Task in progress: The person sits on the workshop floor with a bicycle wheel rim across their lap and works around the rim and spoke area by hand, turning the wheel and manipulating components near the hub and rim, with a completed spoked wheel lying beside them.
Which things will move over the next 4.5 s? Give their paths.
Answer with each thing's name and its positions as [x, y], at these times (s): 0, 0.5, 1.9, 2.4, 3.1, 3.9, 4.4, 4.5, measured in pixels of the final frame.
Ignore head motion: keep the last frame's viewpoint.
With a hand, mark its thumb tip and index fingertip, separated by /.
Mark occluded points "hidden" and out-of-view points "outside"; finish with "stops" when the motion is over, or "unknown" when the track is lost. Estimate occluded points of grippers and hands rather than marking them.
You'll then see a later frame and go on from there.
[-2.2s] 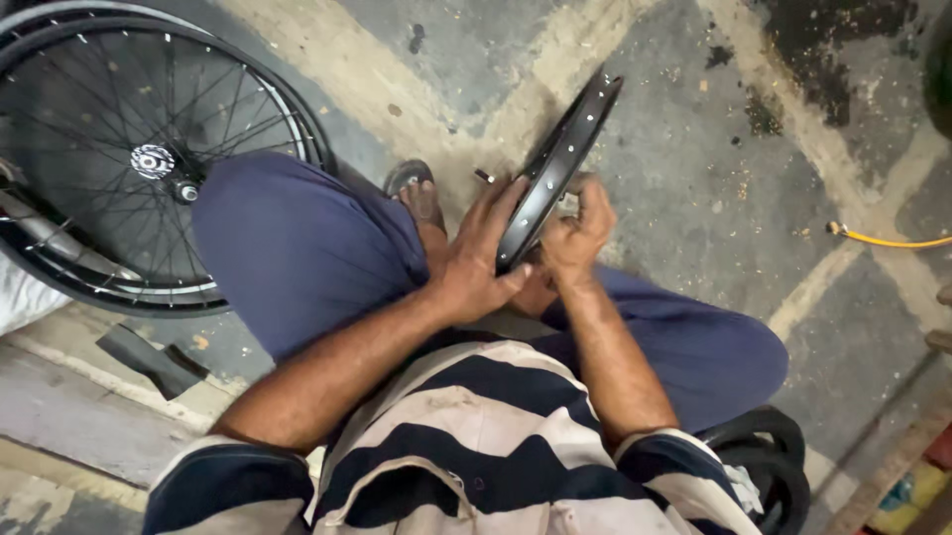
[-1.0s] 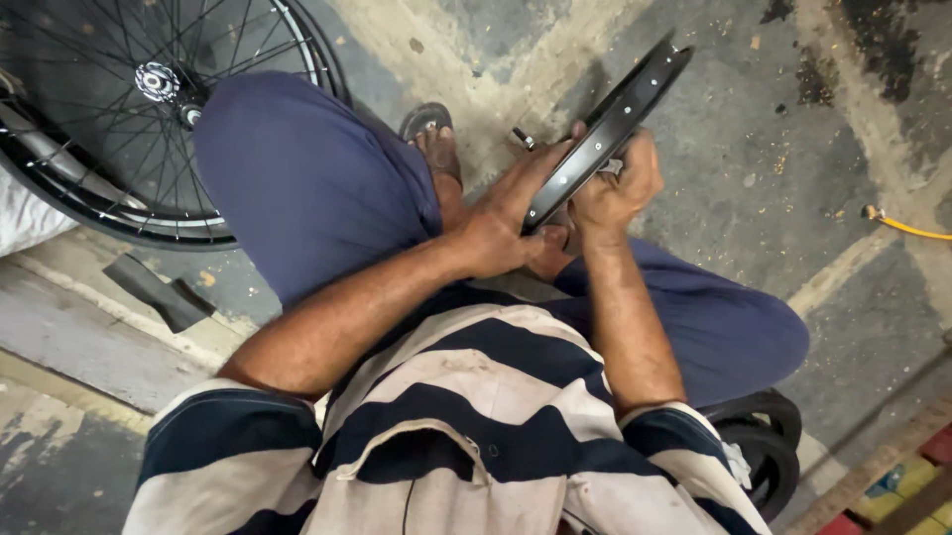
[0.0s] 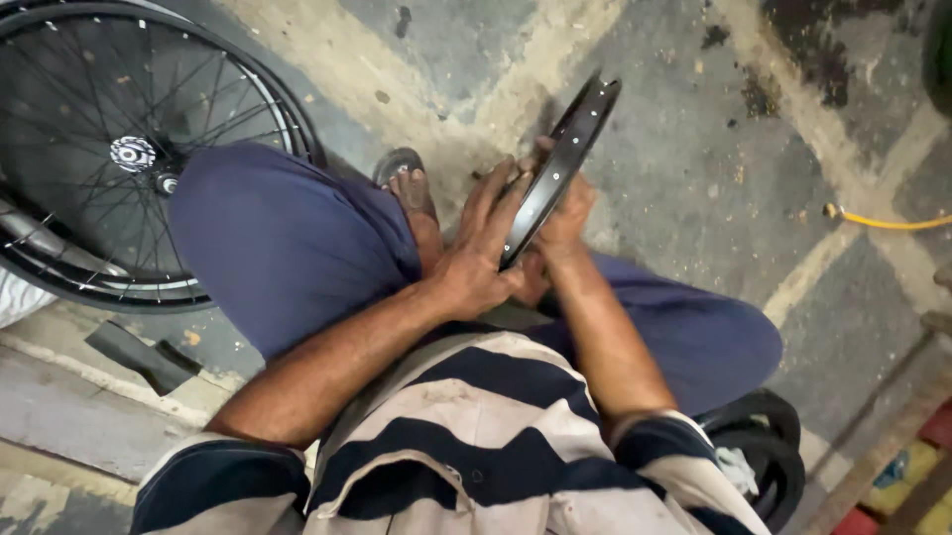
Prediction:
right hand: [533, 168]/[548, 139] [547, 165]/[561, 161] [536, 207]/[519, 180] [555, 203]/[542, 176] [563, 183]/[544, 162] [545, 194]/[533, 161] [546, 193]/[547, 179] [554, 188]/[547, 164]

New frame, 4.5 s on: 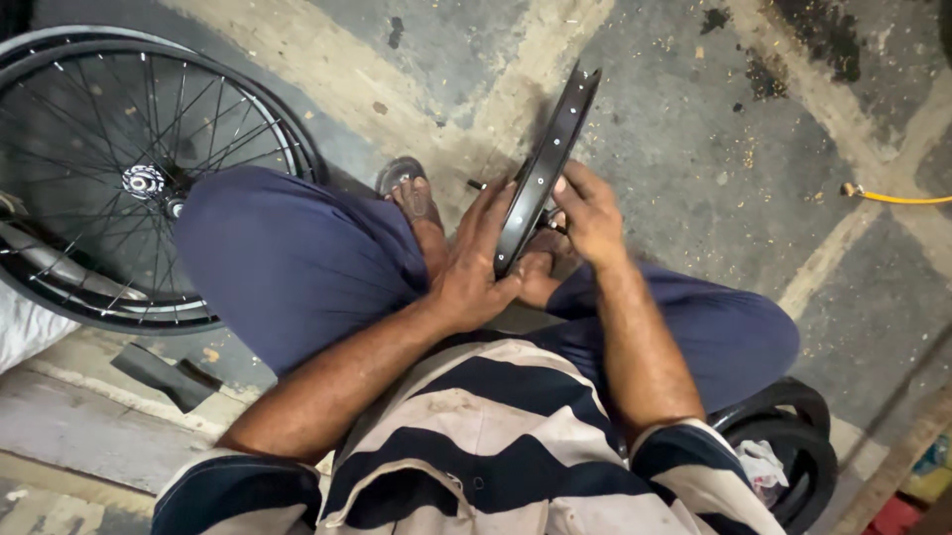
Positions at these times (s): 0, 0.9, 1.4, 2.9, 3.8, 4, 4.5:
small black spoked bicycle wheel: [538, 181] [521, 187] [541, 193] [543, 200] [549, 220] [543, 218] [525, 209]
left hand: [525, 266]/[506, 184] [530, 212]/[515, 122] [530, 271]/[524, 182] [526, 220]/[525, 170] [539, 198]/[561, 218] [504, 176]/[548, 205] [480, 171]/[500, 192]
right hand: [553, 189]/[545, 165] [555, 189]/[550, 176] [548, 208]/[537, 181] [545, 195]/[562, 191] [560, 245]/[553, 226] [557, 250]/[548, 229] [527, 204]/[550, 207]

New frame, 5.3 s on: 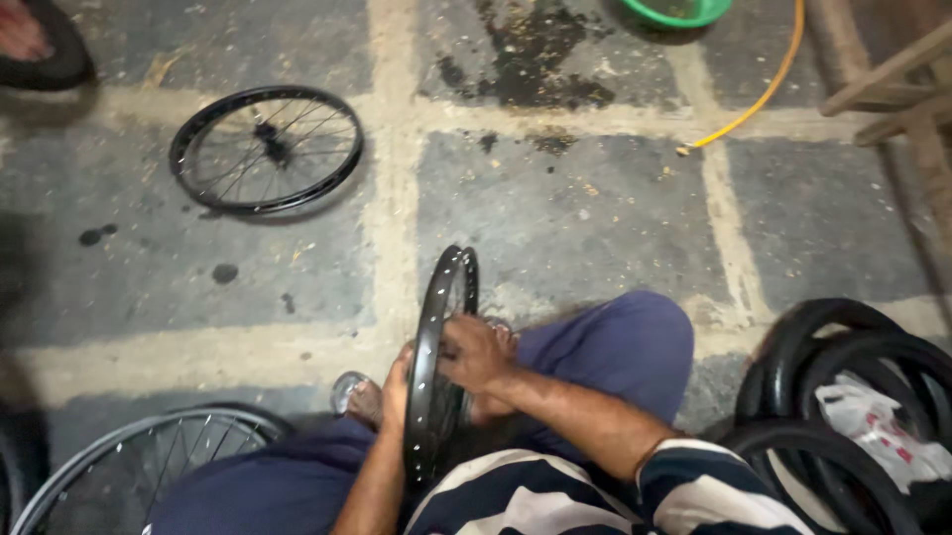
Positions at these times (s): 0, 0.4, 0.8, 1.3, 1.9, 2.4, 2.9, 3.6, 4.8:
left hand: [408, 343]/[432, 346] [415, 348]/[434, 352] [457, 350]/[462, 331] [396, 337]/[459, 337] [445, 322]/[420, 275] [436, 355]/[389, 299] [436, 358]/[387, 310] [434, 361]/[382, 314] [446, 391]/[405, 334]
right hand: [428, 360]/[433, 338] [438, 362]/[436, 341] [454, 359]/[439, 341] [438, 353]/[452, 346] [434, 337]/[436, 333] [426, 324]/[418, 323] [420, 342]/[424, 313] [427, 349]/[427, 331] [455, 362]/[449, 353]

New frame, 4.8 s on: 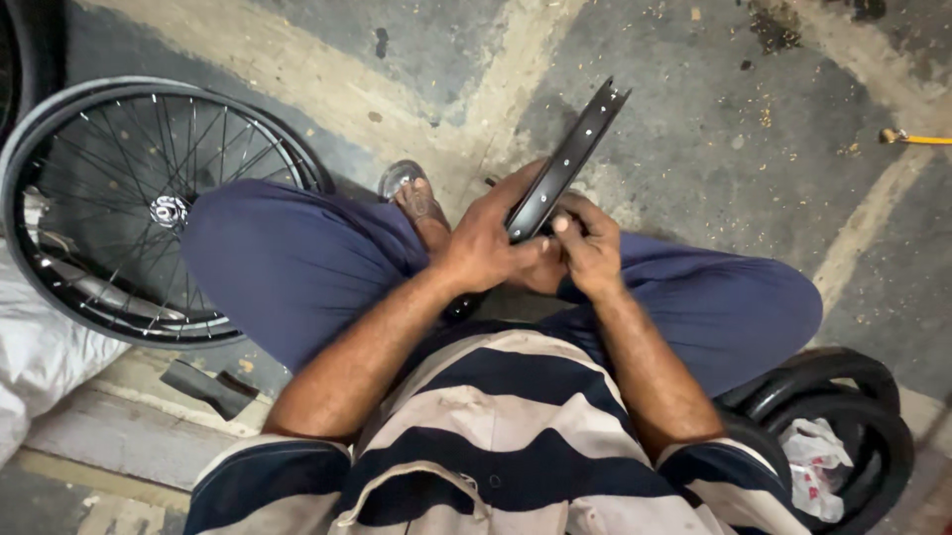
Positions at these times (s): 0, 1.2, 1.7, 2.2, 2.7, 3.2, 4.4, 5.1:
small black spoked bicycle wheel: [541, 201] [533, 174] [522, 178] stops
left hand: [546, 246]/[537, 163] [532, 255]/[508, 163] [512, 238]/[501, 136] [538, 234]/[506, 134] [534, 226]/[504, 130] stops
right hand: [556, 220]/[552, 207] [532, 204]/[533, 176] [538, 186]/[535, 168] [528, 190]/[532, 170] [536, 192]/[516, 171] [534, 191]/[537, 167] [533, 193]/[520, 173] [539, 175]/[523, 143]

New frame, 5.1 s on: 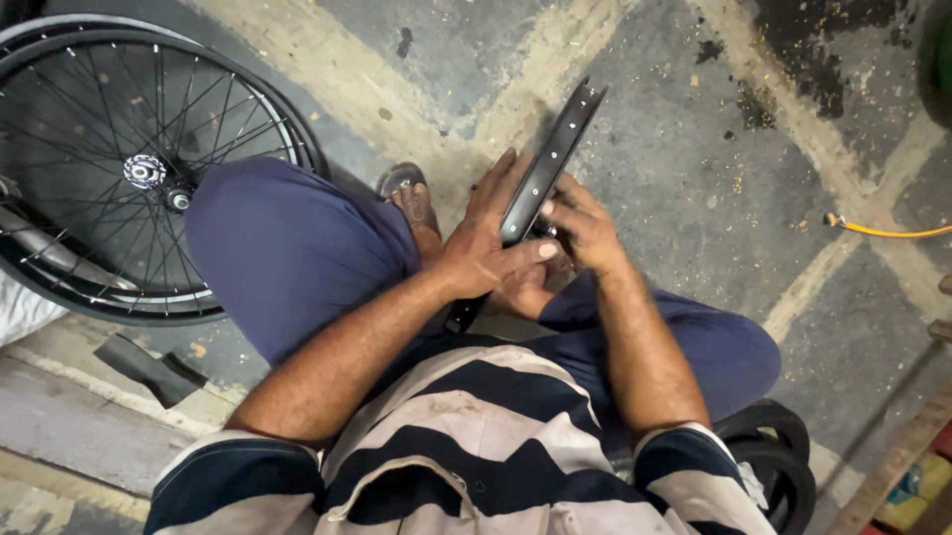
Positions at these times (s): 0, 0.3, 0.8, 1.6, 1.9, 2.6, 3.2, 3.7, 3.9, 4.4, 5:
right hand: [548, 206]/[536, 173] [537, 206]/[551, 189] [555, 207]/[546, 177] [531, 211]/[557, 206] [550, 211]/[540, 183] [541, 222]/[571, 213] [541, 230]/[535, 183] [544, 214]/[557, 198] [551, 210]/[543, 193] [551, 211]/[536, 197] [547, 216]/[551, 204]

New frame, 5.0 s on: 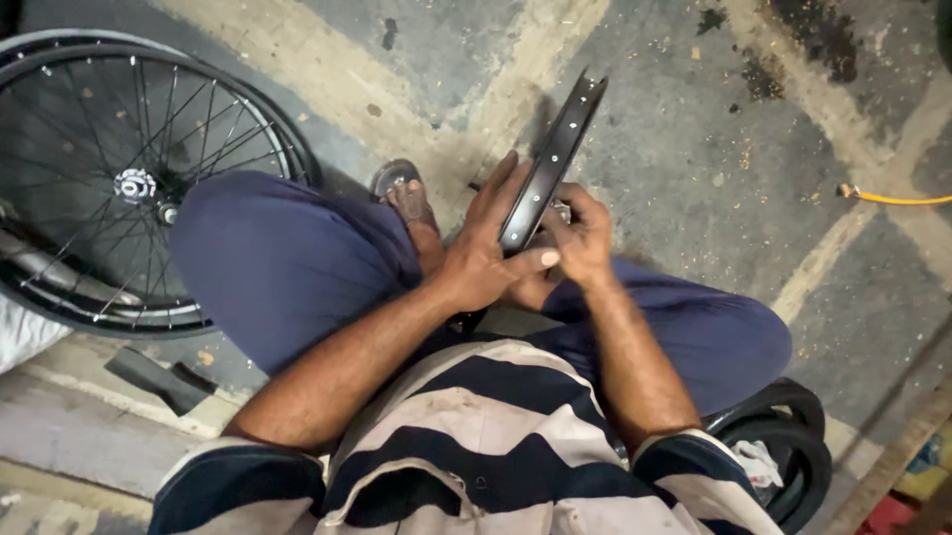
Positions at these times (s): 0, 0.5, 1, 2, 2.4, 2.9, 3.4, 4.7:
small black spoked bicycle wheel: [534, 196] [529, 196] [520, 196] [517, 206] [509, 199] [508, 199] [529, 208] [542, 214]
left hand: [551, 260]/[523, 164] [546, 258]/[516, 162] [548, 204]/[529, 114] [516, 257]/[498, 174] [510, 226]/[493, 169] [516, 259]/[493, 159] [499, 205]/[504, 188] [530, 202]/[548, 219]
right hand: [545, 208]/[549, 195] [535, 215]/[536, 181] [535, 199]/[534, 185] [522, 207]/[527, 178] [519, 200]/[526, 172] [516, 191]/[515, 162] [543, 205]/[562, 194] [560, 241]/[558, 199]

